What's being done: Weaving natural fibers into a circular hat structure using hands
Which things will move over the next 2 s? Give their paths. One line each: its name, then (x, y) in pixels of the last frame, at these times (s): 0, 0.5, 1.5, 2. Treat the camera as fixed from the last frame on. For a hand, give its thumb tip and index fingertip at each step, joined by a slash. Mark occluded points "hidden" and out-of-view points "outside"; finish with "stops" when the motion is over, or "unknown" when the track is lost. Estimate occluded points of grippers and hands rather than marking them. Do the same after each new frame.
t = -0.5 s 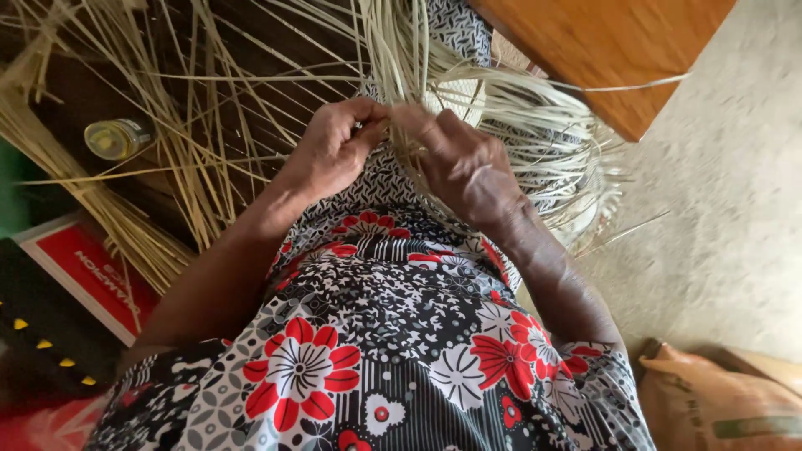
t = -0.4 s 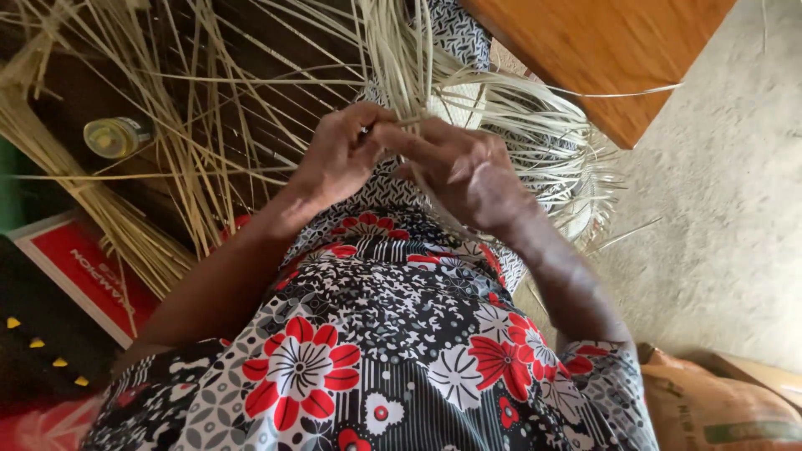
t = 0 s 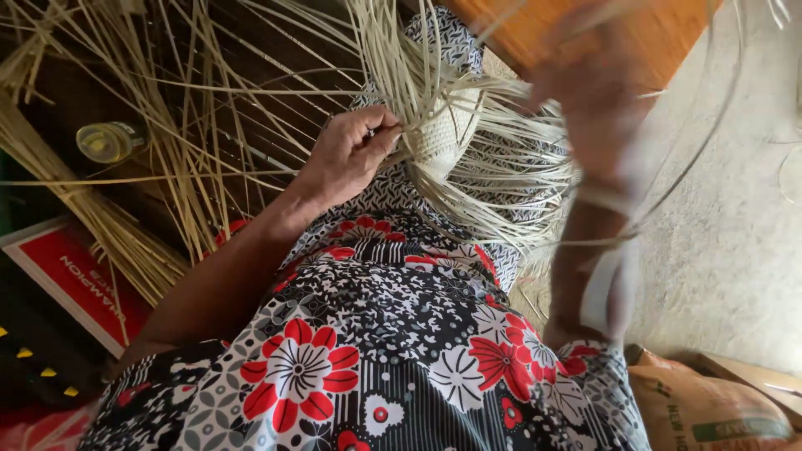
left hand: (396, 138)/(395, 145) (406, 142)/(410, 143) (415, 142)/(424, 145) (410, 141)/(405, 141)
right hand: (582, 56)/(574, 34) (408, 116)/(411, 125) (408, 115)/(418, 117) (426, 129)/(422, 133)

